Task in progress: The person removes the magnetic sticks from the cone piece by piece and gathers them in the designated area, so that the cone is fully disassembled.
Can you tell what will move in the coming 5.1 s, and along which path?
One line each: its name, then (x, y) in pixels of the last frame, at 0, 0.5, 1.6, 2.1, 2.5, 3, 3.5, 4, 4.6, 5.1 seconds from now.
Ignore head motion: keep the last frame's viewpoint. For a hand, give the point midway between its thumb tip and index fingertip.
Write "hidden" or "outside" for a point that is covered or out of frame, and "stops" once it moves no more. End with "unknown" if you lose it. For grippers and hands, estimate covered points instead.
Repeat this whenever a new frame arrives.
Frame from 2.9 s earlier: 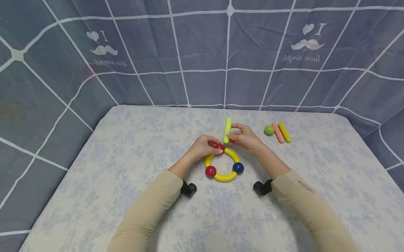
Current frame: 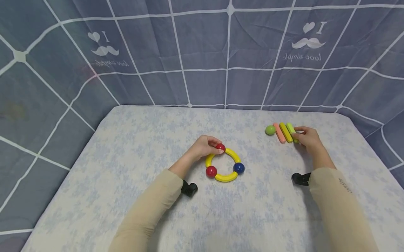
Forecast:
left hand: (220, 149) (220, 149) (205, 161) (210, 165) stops
right hand: (292, 131) (292, 131) (266, 137) (235, 159) (226, 169) (221, 175) (218, 180) (218, 180) (219, 181) (222, 187)

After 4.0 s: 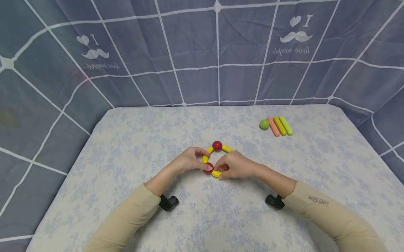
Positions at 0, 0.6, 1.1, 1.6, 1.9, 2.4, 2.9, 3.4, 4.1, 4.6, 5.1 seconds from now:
yellow curved stick: (219, 174) (220, 175) (225, 178) (238, 178) (245, 172) (248, 167) (252, 164) (251, 162) stops
yellow curved stick: (227, 149) (227, 149) (227, 149) (229, 148) (230, 146) (228, 146) (226, 146) (223, 148) (220, 148) stops
yellow curved stick: (206, 155) (207, 155) (205, 154) (205, 155) (204, 155) (202, 157) (200, 160) (198, 164) stops
red ball: (217, 146) (217, 146) (215, 145) (215, 146) (216, 147) (214, 149) (212, 153) (211, 157) stops
red ball: (208, 168) (208, 169) (207, 168) (206, 169) (205, 169) (201, 170) (198, 175) (195, 180) (195, 182) stops
left hand: (209, 162) (209, 162) (207, 162) (206, 163) (206, 163) (203, 166) (199, 171) (196, 175) (197, 171) (198, 160) (216, 144)
right hand: (215, 176) (216, 177) (219, 182) (233, 181) (237, 175) (239, 164) (244, 159) (240, 157) stops

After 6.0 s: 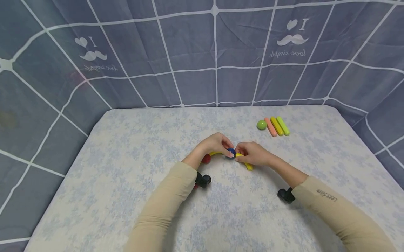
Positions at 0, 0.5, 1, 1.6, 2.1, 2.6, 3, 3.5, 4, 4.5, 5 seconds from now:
yellow curved stick: (246, 161) (245, 160) (247, 161) (251, 157) (248, 145) (239, 132) (235, 128) stops
left hand: (231, 152) (231, 153) (231, 154) (231, 154) (231, 154) (231, 154) (231, 154) (231, 153) (229, 152) (212, 148) (208, 150)
right hand: (235, 158) (234, 157) (236, 159) (241, 153) (239, 140) (233, 126) (230, 123) (230, 123) (233, 126) (235, 142) (226, 153)

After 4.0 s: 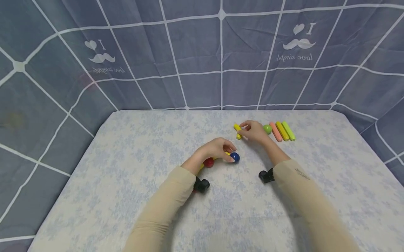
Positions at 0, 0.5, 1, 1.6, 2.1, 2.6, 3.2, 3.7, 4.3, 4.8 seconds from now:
blue ball: (234, 157) (234, 160) (234, 159) (233, 158) (233, 157) (233, 158) (233, 158) (245, 156) (262, 146) (271, 139)
left hand: (233, 156) (215, 151) (212, 153) (215, 155) stops
right hand: (238, 130) (240, 146) (230, 157) (228, 157) (228, 158) (229, 158) (229, 159) (241, 156) (258, 145) (267, 138)

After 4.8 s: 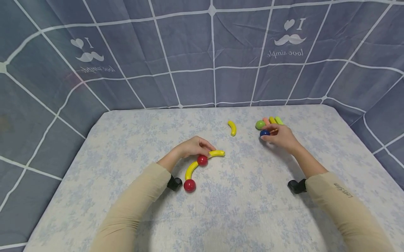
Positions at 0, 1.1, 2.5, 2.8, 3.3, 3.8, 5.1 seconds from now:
left hand: (210, 154) (211, 154) (209, 153) (208, 151) (200, 154) (200, 159) (201, 161)
right hand: (261, 134) (261, 131) (263, 131) (260, 130) (238, 137) (210, 152) (206, 159)

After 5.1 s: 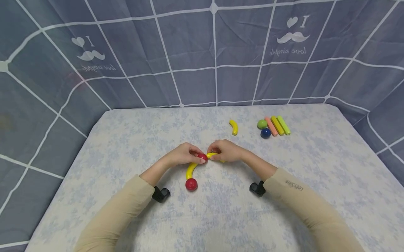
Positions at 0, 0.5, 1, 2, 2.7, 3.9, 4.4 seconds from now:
yellow curved stick: (215, 156) (218, 163) (223, 163) (243, 137) (241, 130) stops
left hand: (203, 160) (202, 160) (202, 160) (202, 158) (200, 160) (196, 160) (190, 166)
right hand: (208, 158) (210, 161) (214, 161) (239, 133) (239, 127) (241, 127) (217, 146)

